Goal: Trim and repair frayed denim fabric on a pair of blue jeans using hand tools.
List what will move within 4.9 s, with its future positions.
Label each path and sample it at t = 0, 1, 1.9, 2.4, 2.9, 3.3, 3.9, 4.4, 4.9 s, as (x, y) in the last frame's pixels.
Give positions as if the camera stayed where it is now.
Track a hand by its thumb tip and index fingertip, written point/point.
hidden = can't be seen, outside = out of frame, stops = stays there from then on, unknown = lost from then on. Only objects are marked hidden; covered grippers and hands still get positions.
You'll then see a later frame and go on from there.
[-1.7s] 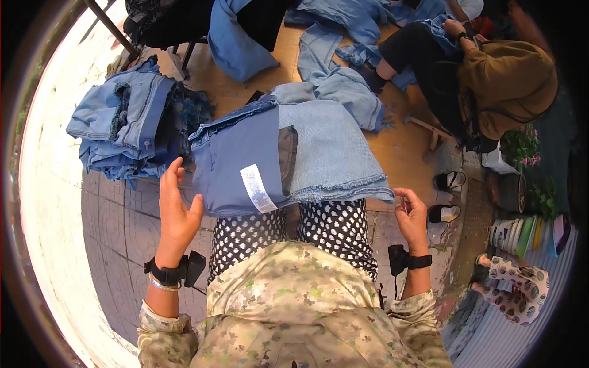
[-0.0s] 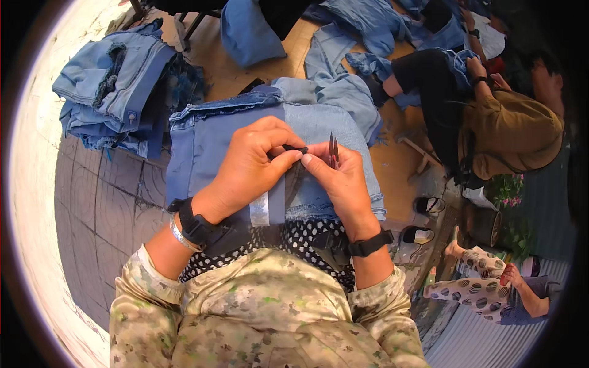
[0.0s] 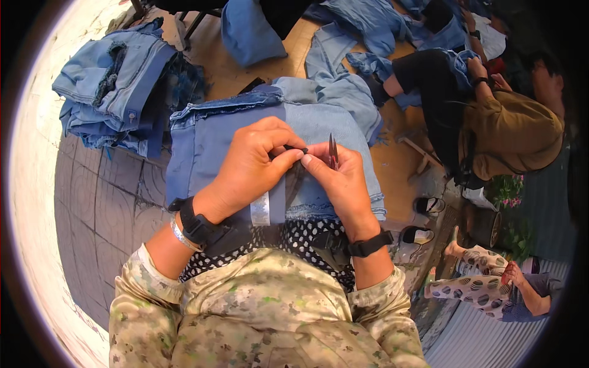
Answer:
inside-out blue denim shorts with white label: (276, 161) (281, 166) (280, 165) (279, 166) (276, 161) (267, 159) (280, 161) (285, 158) (304, 160)
small red-handled thread snips: (332, 152) (336, 156) (318, 158) (321, 158) (323, 157) (327, 150) (330, 148) (317, 180) (307, 235)
left hand: (295, 153)/(297, 149) (294, 152)/(298, 146) (297, 144)/(296, 151) (295, 148)/(296, 152) (300, 154)/(297, 153) (306, 141)/(301, 149) (276, 202)/(295, 186) (231, 193)/(229, 192) (256, 232)/(271, 181)
right hand: (305, 158)/(302, 155) (309, 159)/(307, 159) (312, 161)/(318, 153) (310, 158)/(315, 154) (306, 158)/(309, 143) (309, 157)/(310, 155) (308, 151)/(308, 153) (299, 179)/(299, 174) (308, 237)/(298, 219)

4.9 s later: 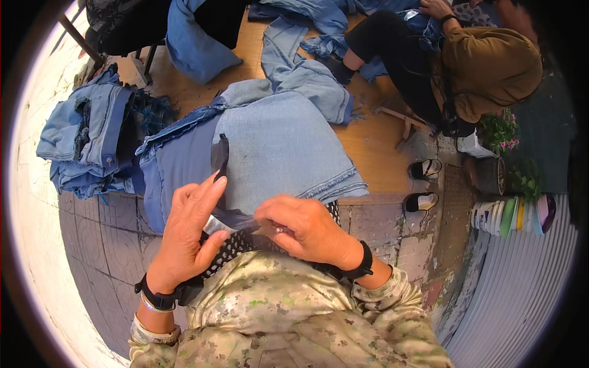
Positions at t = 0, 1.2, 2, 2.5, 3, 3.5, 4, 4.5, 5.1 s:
inside-out blue denim shorts with white label: (253, 156) (224, 202) (204, 209) (208, 206) (209, 207) (215, 204) (187, 208) (179, 210) (178, 210)
small red-handled thread snips: (279, 228) (379, 239) (271, 209) (275, 208) (274, 214) (277, 209) (212, 186) (138, 175) (138, 164)
left hand: (225, 236)/(222, 184) (235, 312)/(232, 281) (170, 245)/(155, 230) (164, 244)/(160, 246) (153, 229)/(152, 224) (157, 204)/(160, 199) (146, 183)/(146, 179) (144, 185)/(141, 179) (145, 184)/(140, 181)
right hand: (282, 230)/(264, 214) (375, 242)/(367, 233) (268, 207)/(253, 203) (273, 207)/(255, 201) (274, 211)/(257, 206) (276, 208)/(262, 204) (209, 197)/(203, 176) (144, 183)/(137, 169) (138, 171)/(140, 162)

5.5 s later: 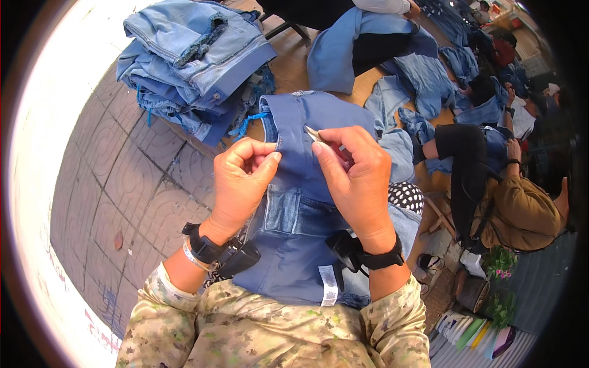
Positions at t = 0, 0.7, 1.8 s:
inside-out blue denim shorts with white label: (315, 204) (335, 211) (356, 215)
small red-handled thread snips: (323, 143) (377, 164) (404, 165)
left hand: (278, 159)/(278, 153) (282, 144)/(285, 119) (349, 125)/(347, 114)
right hand: (322, 146)/(329, 140) (365, 167)/(365, 159) (392, 163)/(389, 159)

